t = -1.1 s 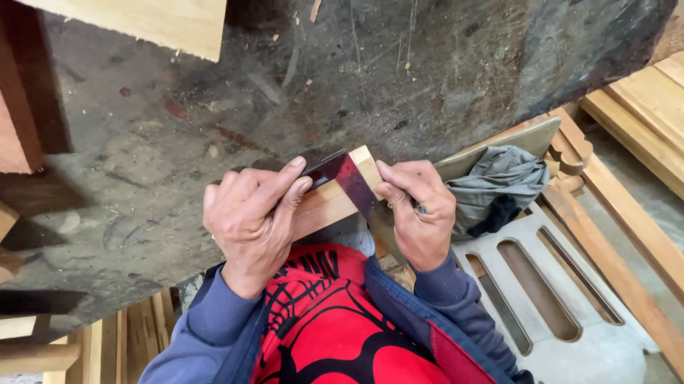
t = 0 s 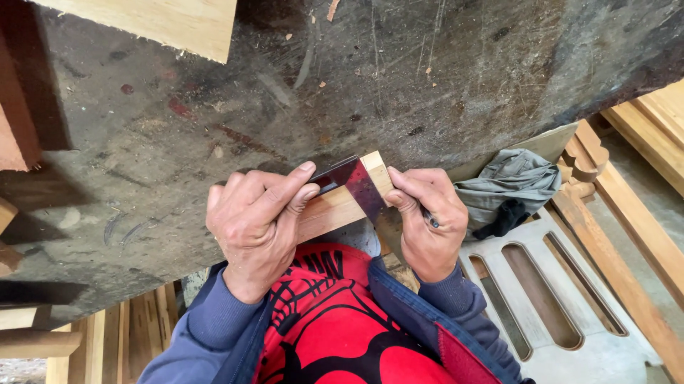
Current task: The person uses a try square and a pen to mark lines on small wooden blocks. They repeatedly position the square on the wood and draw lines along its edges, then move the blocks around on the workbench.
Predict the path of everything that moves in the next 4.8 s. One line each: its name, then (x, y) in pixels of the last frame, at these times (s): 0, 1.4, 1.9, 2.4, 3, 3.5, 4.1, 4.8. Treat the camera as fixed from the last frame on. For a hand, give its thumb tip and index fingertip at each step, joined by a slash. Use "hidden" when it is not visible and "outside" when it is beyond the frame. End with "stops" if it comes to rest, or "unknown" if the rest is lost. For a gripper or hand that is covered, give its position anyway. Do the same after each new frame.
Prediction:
small light wooden block: (321, 213) (327, 211) (324, 215) (328, 216) (317, 226) (321, 235) (328, 249) (277, 242)
metal try square with black handle: (364, 192) (367, 199) (361, 206) (364, 210) (363, 221) (368, 229) (648, 382) (341, 163)
blue and silver pen: (431, 219) (464, 238) (411, 246) (425, 266) (413, 227) (415, 223) outside (409, 250)
left hand: (312, 184)/(312, 170) (314, 180)/(309, 170) (314, 181)/(305, 169) (312, 180)/(306, 171) (308, 188)/(301, 178) (308, 200)/(305, 191) (363, 269)/(357, 245) (346, 294)/(345, 260)
right hand: (391, 189)/(393, 174) (478, 238)/(438, 214) (389, 224)/(390, 218) (404, 249)/(402, 243) (389, 203)/(394, 186) (392, 207)/(395, 199) outside/(551, 362) (338, 248)/(352, 234)

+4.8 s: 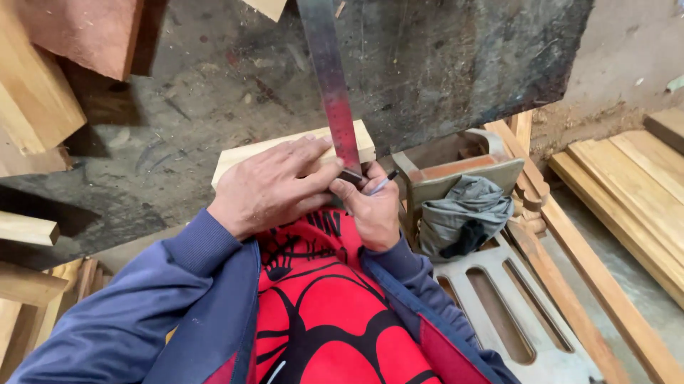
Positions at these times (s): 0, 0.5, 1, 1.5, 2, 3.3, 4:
small light wooden block: (291, 151) (291, 141) (293, 140) (294, 141) (291, 145) (269, 123) (321, 149)
metal try square with black handle: (338, 115) (339, 108) (339, 109) (341, 111) (341, 111) (565, 211) (512, 214)
blue and silver pen: (381, 186) (388, 191) (389, 191) (390, 196) (397, 195) (525, 271) (476, 271)
left hand: (334, 201)/(336, 168) (332, 179)/(343, 162) (333, 179)/(345, 162) (334, 178)/(344, 163) (327, 184)/(344, 163) (300, 165)/(253, 150) (306, 187)/(283, 138)
right hand: (329, 179)/(340, 173) (353, 172)/(349, 173) (351, 171)/(347, 168) (359, 176)/(354, 172) (380, 182)/(390, 169) (524, 237)/(516, 236) (466, 242)/(465, 234)

